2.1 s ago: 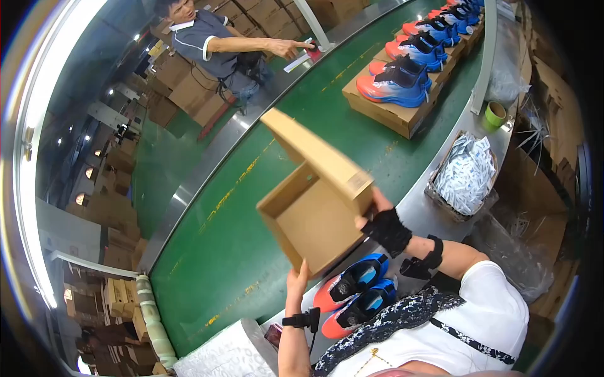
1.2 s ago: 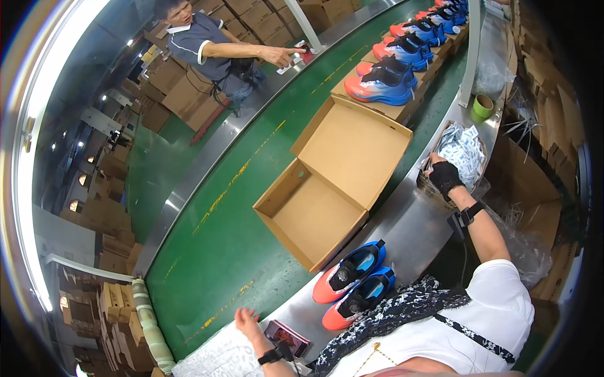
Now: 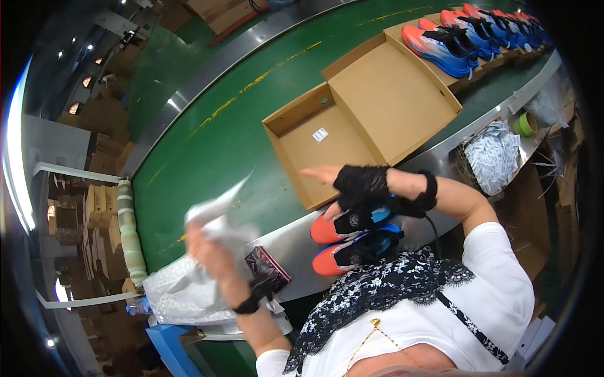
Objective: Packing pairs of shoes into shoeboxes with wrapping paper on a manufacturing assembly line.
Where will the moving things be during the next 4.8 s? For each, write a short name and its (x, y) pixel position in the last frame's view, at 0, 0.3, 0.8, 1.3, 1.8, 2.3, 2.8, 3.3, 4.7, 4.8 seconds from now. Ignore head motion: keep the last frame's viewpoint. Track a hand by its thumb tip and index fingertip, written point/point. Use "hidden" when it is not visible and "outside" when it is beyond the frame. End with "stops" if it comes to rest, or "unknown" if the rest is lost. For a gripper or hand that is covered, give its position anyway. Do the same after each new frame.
brown cardboard shoebox: (354, 127) (354, 127) (354, 127) (354, 127) (354, 127) (354, 127) (354, 127) (354, 127) (322, 113) (289, 139)
blue and orange sneaker: (357, 253) (357, 253) (357, 253) (357, 253) (332, 214) (323, 198) (306, 182) (289, 166) (289, 166) hidden
blue and orange sneaker: (353, 221) (353, 221) (353, 221) (353, 221) (353, 221) (353, 221) (353, 221) (353, 221) (320, 133) hidden
white patterned wrapping paper sheet: (215, 236) (284, 168) (357, 104) (357, 109) (357, 115) (373, 112) (351, 108) (348, 126) (314, 124) hidden
left hand: (198, 228)/(198, 216) (308, 134)/(286, 117) (283, 188)/(267, 180) (279, 183)/(281, 182) (257, 197)/(259, 195) (308, 161)/(306, 156) (340, 166)/(321, 150) (326, 179)/(314, 171) (305, 154)/(317, 158) (273, 172)/(282, 170)
right hand: (328, 215)/(305, 171) (337, 127)/(340, 112) (478, 73)/(487, 72) (402, 214)/(402, 209) (374, 212)/(373, 208) (316, 171)/(316, 164) (388, 149)/(392, 128) (349, 175)/(343, 161) (358, 163)/(360, 140) (351, 167)/(343, 148)

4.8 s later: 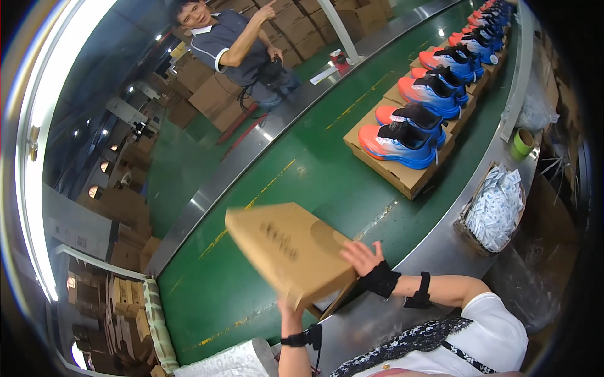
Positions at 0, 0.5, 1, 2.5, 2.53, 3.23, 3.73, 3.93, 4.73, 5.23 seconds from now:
brown cardboard shoebox: (294, 256) (314, 263) (317, 264) hidden hidden hidden hidden hidden hidden hidden
blue and orange sneaker: (397, 146) (397, 146) (397, 146) (397, 146) (397, 146) (394, 144) (390, 148) (396, 169) (399, 270) (393, 291)
blue and orange sneaker: (411, 121) (411, 121) (411, 121) (411, 121) (411, 121) (415, 120) (407, 123) (410, 139) (408, 218) (403, 250)
left hand: (285, 282)/(295, 278) (285, 296)/(293, 293) (284, 295)/(295, 288) outside/(244, 376) (264, 376)/(242, 375) (338, 307)/(316, 299) (364, 273)/(347, 260) (358, 259)/(345, 247) (385, 232)/(370, 219) (371, 252)/(368, 249)
right hand: (357, 269)/(347, 254) (356, 280)/(341, 271) (354, 285)/(340, 276) (524, 48)/(518, 16) (501, 47)/(497, 18) (414, 166)/(413, 146) (412, 167)/(414, 151) (413, 183)/(418, 165) (414, 274)/(409, 258) (410, 298)/(406, 277)

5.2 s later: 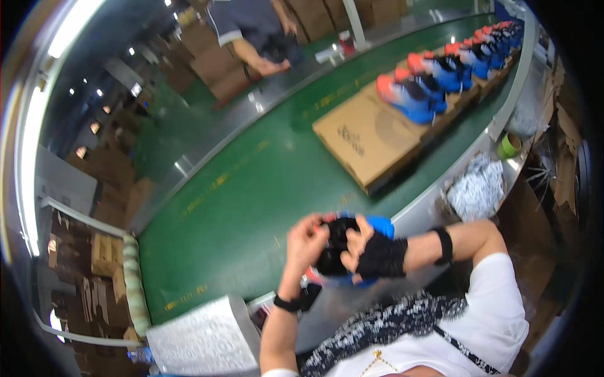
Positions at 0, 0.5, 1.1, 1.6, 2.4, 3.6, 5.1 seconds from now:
brown cardboard shoebox: (366, 139) (366, 139) (361, 145) (350, 160) (353, 207) stops
blue and orange sneaker: (338, 266) (362, 289) stops
blue and orange sneaker: (354, 230) (365, 255) stops
white patterned wrapping paper sheet: hidden hidden hidden hidden hidden (205, 327) (363, 149)
left hand: (325, 226)/(322, 224) (372, 262)/(364, 258) (355, 234)/(339, 219) (300, 235)/(289, 233) (255, 272)/(251, 265) (195, 317)/(195, 313) (279, 250)/(283, 251)
right hand: (356, 277)/(354, 256) (342, 211)/(346, 205) (345, 194)/(344, 188) (425, 143)/(420, 125) (475, 180)/(477, 181) (350, 237)/(343, 234) (462, 99)/(465, 116)

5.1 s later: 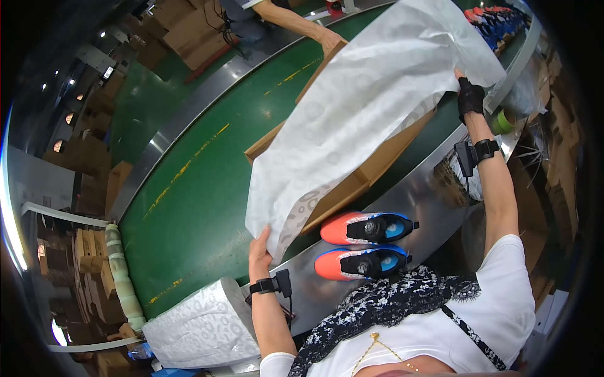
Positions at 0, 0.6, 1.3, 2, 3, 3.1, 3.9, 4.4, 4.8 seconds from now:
brown cardboard shoebox: (354, 179) (354, 179) (354, 179) (354, 179) (354, 179) (354, 179) (307, 154) (278, 188) (278, 192)
blue and orange sneaker: (361, 263) (355, 261) (282, 167) (257, 217) (257, 217) (257, 217) hidden hidden hidden
blue and orange sneaker: (367, 228) (367, 228) (367, 228) (367, 228) (359, 238) (339, 244) (292, 183) hidden hidden
white patterned wrapping paper sheet: (359, 113) (328, 120) (306, 143) (318, 146) (304, 156) (304, 156) (304, 156) hidden hidden
left hand: (267, 227)/(270, 227) (243, 216)/(248, 226) (216, 227)/(220, 235) (323, 212)/(316, 192) (362, 259)/(344, 222) (348, 255)/(335, 225) (295, 182)/(308, 191) (247, 222)/(262, 222) (252, 225)/(263, 225)
right hand: (457, 70)/(459, 86) (392, 267)/(392, 261) (301, 190)/(306, 180) (361, 176)/(364, 160) (382, 243)/(360, 221) (374, 245)/(346, 225) (341, 204)/(343, 187) (325, 204)/(308, 195) (322, 209)/(306, 200)

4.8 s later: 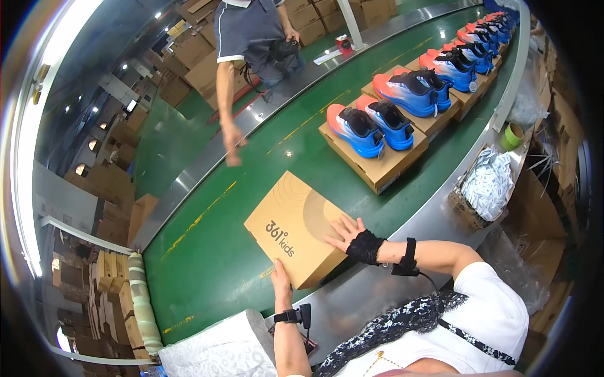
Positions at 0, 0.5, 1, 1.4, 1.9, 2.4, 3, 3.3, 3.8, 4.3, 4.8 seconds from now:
brown cardboard shoebox: (300, 229) (330, 228) (341, 233) (331, 233) (244, 286) hidden hidden hidden hidden hidden hidden
brown cardboard shoebox: (375, 157) (375, 157) (375, 157) (375, 157) (375, 157) (375, 157) (375, 157) (375, 157) (375, 157) (360, 152) (350, 184)
blue and orange sneaker: (355, 130) (355, 130) (355, 130) (355, 130) (355, 130) (341, 137) (343, 197) (359, 255) (361, 283) (382, 300) (382, 300)
blue and orange sneaker: (386, 122) (386, 122) (386, 122) (386, 122) (386, 122) (373, 121) (364, 162) (375, 211) (381, 247) (387, 266) (384, 269)
left hand: (276, 260)/(286, 260) (302, 257)/(302, 248) (316, 270)/(310, 262) (303, 262)/(314, 254) (232, 326)/(240, 306) (233, 362)/(234, 350) (274, 279)/(274, 275) (354, 214)/(341, 202) (353, 254)/(352, 244) (389, 264)/(377, 256) (350, 257)/(339, 251)
right hand: (342, 244)/(327, 236) (365, 256)/(350, 245) (353, 291)/(340, 282) (371, 236)/(373, 210) (369, 194)/(368, 171) (351, 162)/(351, 141) (364, 206)/(369, 188) (375, 257)/(380, 239) (385, 286)/(384, 273) (359, 191)/(351, 179) (390, 205)/(388, 173)

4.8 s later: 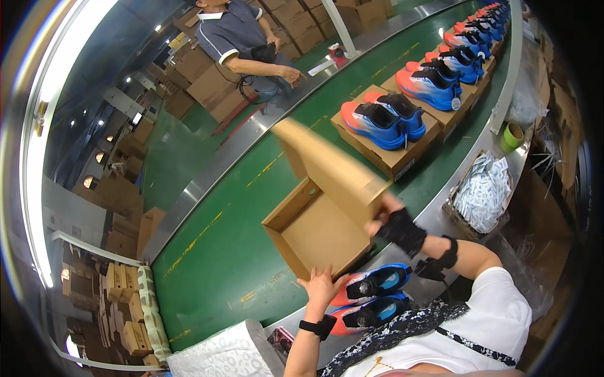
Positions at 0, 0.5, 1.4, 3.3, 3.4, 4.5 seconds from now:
brown cardboard shoebox: (323, 212) (337, 200) (378, 236) stops
white patterned wrapping paper sheet: hidden hidden (218, 357) (339, 190) (332, 194) (337, 161)
left hand: (338, 273)/(328, 267) (343, 271)/(338, 272) (241, 361)/(236, 362) (304, 252)/(287, 239) (301, 253)/(284, 240) (275, 281)/(272, 286)
right hand: (370, 227)/(369, 194) (464, 196)/(465, 195) (444, 168)/(445, 165) (418, 104)/(433, 111) (425, 100)/(439, 104) (419, 281)/(415, 271)

